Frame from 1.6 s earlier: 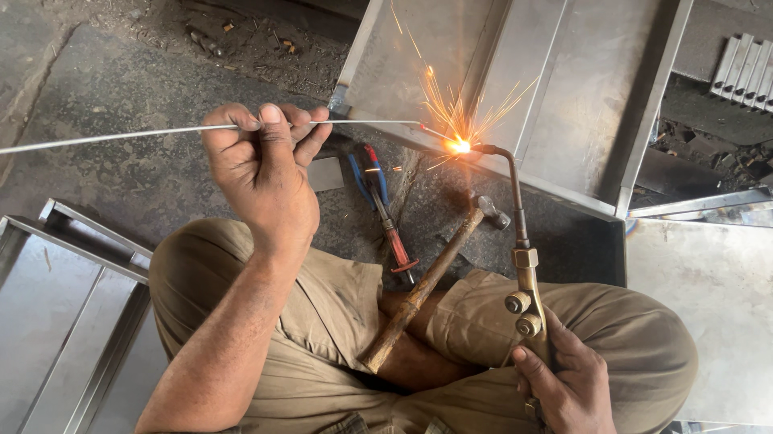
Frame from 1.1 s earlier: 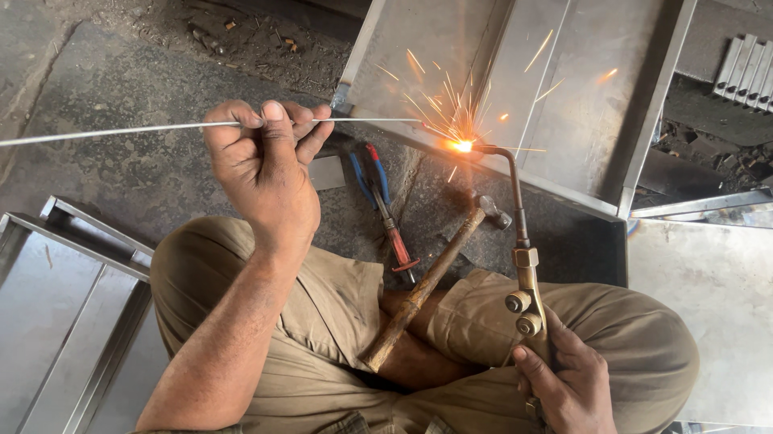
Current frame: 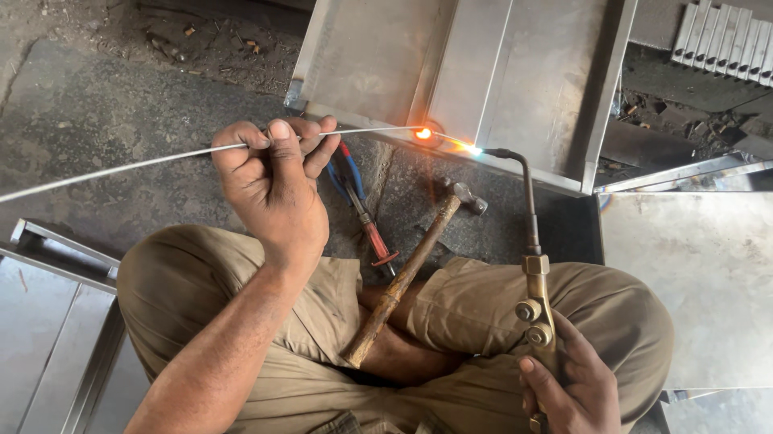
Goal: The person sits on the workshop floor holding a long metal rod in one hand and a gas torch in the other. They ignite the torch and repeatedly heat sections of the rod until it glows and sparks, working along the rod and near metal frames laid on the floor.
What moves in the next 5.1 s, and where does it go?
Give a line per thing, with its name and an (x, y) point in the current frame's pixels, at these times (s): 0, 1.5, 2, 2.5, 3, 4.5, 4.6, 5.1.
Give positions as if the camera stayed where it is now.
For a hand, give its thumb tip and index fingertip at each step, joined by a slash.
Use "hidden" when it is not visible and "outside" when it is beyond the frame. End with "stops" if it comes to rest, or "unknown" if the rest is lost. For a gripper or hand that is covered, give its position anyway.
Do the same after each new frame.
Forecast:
long thin metal filler rod: (217, 149) (226, 151) (229, 151) (228, 148) (231, 148) (233, 158) (234, 160) (236, 170)
left hand: (285, 130)/(269, 137) (292, 132)/(277, 141) (291, 132)/(276, 138) (284, 129)/(269, 137) (290, 131)/(272, 135) (298, 141)/(281, 152) (301, 142)/(284, 153) (307, 149)/(289, 160)
right hand: (527, 365)/(543, 316) (517, 360)/(536, 309) (515, 360)/(535, 311) (516, 358)/(534, 309) stops

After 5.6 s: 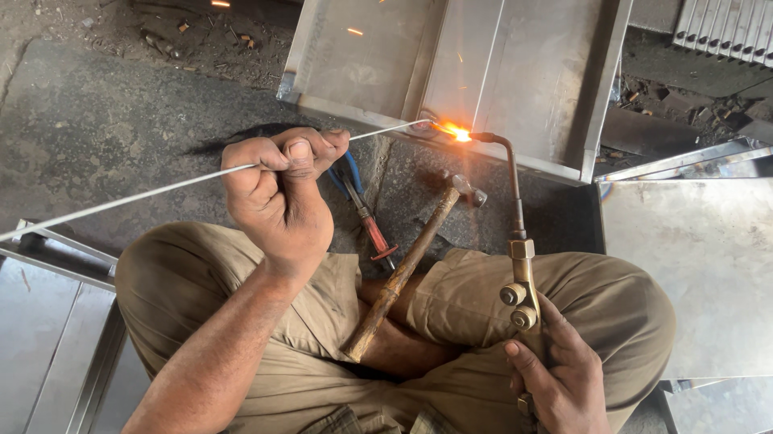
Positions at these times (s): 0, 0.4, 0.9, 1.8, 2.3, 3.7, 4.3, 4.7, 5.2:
long thin metal filler rod: (230, 170) (231, 172) (233, 173) (457, 248) (578, 197) (274, 159) (286, 170) (291, 171) (293, 172)
brass gas welding torch: (522, 257) (523, 256) (520, 256) (714, 316) outside (543, 299) (542, 296) stops
steel tray with central rib: (463, 60) (463, 60) (463, 60) (463, 60) (442, 23) (409, 34) stops
left hand: (303, 147)/(283, 153) (306, 148)/(285, 154) (309, 149)/(290, 156) (480, 217)/(488, 224) (565, 178)/(538, 172) (330, 150)/(308, 155) (345, 158)/(323, 163) stops
right hand: (510, 347)/(530, 294) (511, 347)/(531, 294) (509, 346)/(528, 291) (644, 394)/(668, 362) (699, 424)/(725, 398) (521, 377)/(537, 342) stops

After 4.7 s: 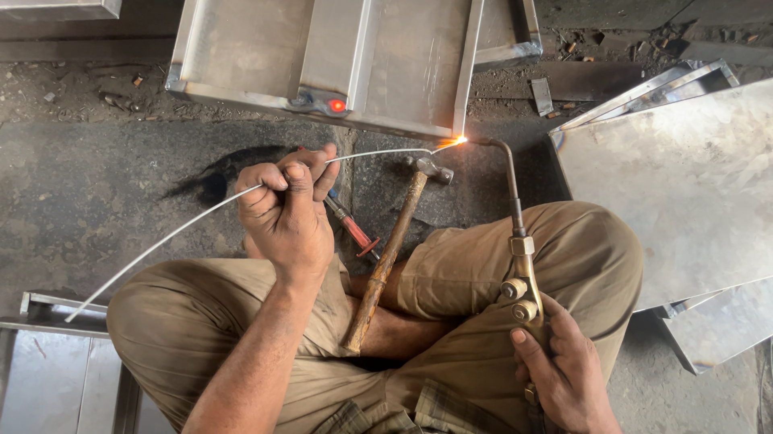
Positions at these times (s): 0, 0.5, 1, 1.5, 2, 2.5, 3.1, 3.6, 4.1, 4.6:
long thin metal filler rod: (251, 188) (253, 188) (242, 188) (356, 289) (245, 265) (219, 261) (159, 326) (99, 406) (92, 433) (134, 377)
brass gas welding torch: (523, 253) (521, 252) (523, 251) (525, 254) (297, 300) (278, 305) (237, 375) (147, 432) outside (241, 412)
wooden-handled hammer: (389, 251) (389, 251) (389, 251) (389, 251) (396, 241) (469, 265) (530, 288) (448, 295) (432, 304) (453, 231)
steel tray with central rib: (332, 42) (332, 42) (332, 42) (332, 42) (332, 42) (332, 42) (332, 42) (302, 31) (270, 40) (273, 53)
left hand: (299, 166)/(282, 175) (301, 165)/(281, 175) (293, 167)/(274, 176) (389, 276)/(389, 287) (317, 347)/(298, 357) (280, 348)/(269, 355) (271, 370)/(254, 372) (231, 388)/(217, 388) (226, 407)/(208, 416) (259, 413)/(258, 417)
right hand: (517, 334)/(528, 295) (517, 333)/(527, 294) (518, 333)/(526, 293) (508, 348)/(517, 296) (392, 234)/(411, 233) (449, 218)/(444, 221) (528, 218)/(523, 210) (468, 217)/(470, 210) (449, 219)/(448, 219) (451, 210)/(456, 211)

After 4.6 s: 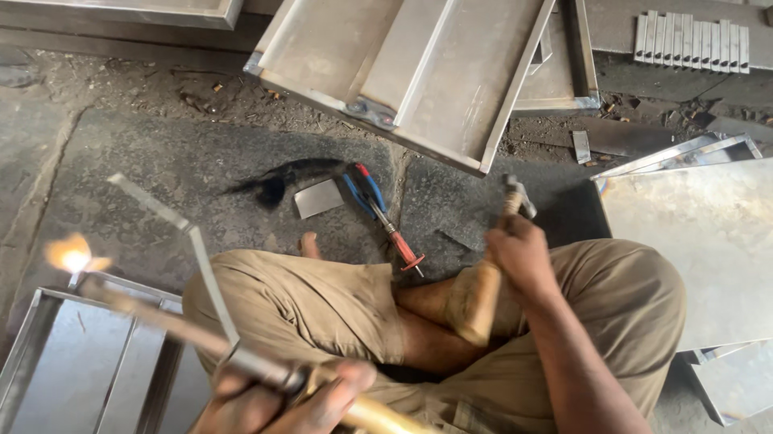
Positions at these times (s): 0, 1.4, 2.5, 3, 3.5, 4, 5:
long thin metal filler rod: (232, 338) (286, 191) (321, 251) (339, 271) (342, 275) (342, 277) (420, 329)
brass gas welding torch: (320, 386) (589, 252) (591, 231) stops
wooden-handled hammer: (495, 256) (460, 254) stops
left hand: (332, 391)/(340, 390) (305, 170)/(294, 181) (367, 217)/(351, 231) (384, 230)/(371, 253) (389, 233)/(374, 256) (390, 231)/(377, 253) (439, 290)/(431, 303)
right hand: (491, 237)/(493, 239) (639, 353)/(644, 295) (645, 329)/(646, 269) (643, 331)/(644, 270) (646, 333)/(645, 271) (641, 332)/(640, 269) (636, 326)/(640, 265)

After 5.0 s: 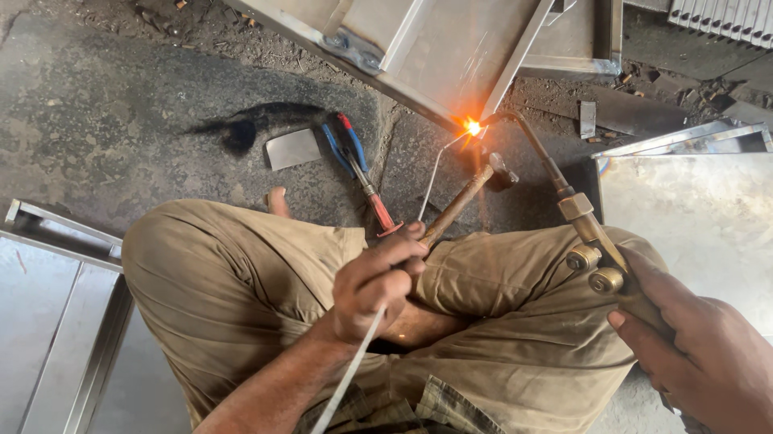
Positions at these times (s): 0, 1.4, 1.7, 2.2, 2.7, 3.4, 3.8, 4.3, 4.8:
long thin metal filler rod: (384, 307) (422, 308) (421, 310) (424, 311) (404, 309) (283, 218) (280, 200) (282, 185) (283, 185)
left hand: (410, 267)/(400, 280) (446, 286)/(423, 302) (445, 286)/(424, 300) (443, 293)/(425, 303) (430, 271)/(411, 292) (329, 195)/(312, 206) (319, 178)/(302, 191) (327, 162)/(315, 175) (326, 162)/(314, 175)
right hand: (612, 319)/(627, 256) (613, 324)/(628, 260) (604, 320)/(625, 256) (606, 326)/(620, 256) (603, 332)/(618, 259) (596, 336)/(612, 261) (599, 336)/(618, 265) (597, 339)/(612, 265) (593, 335)/(611, 262)

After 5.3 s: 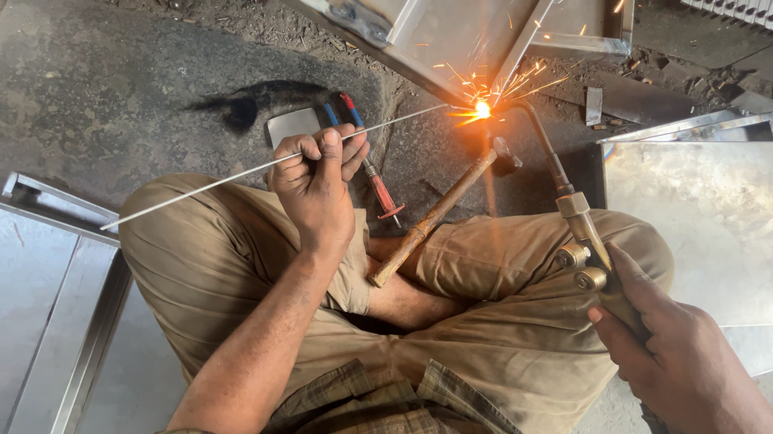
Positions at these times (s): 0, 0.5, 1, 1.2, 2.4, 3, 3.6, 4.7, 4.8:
long thin metal filler rod: (285, 159) (266, 166) (290, 175) (288, 173) (290, 173) (323, 259) (359, 255) (378, 249) (378, 255)
brass gas welding torch: (576, 211) (606, 226) (571, 237) (563, 232) (546, 233) (602, 274) (596, 243) (572, 237) (568, 235)
left hand: (330, 135)/(318, 149) (306, 141)/(289, 154) (335, 152)/(318, 163) (332, 151)/(316, 160) (331, 153)/(314, 162) (374, 208)/(361, 232) (388, 239)/(399, 229) (389, 242)/(397, 237) (389, 251)/(395, 248)
right hand: (596, 322)/(611, 247) (613, 337)/(626, 265) (571, 330)/(590, 266) (562, 324)/(581, 264) (545, 315)/(563, 256) (603, 360)/(623, 314) (583, 305)/(618, 289) (569, 302)/(591, 273) (564, 299)/(587, 272)

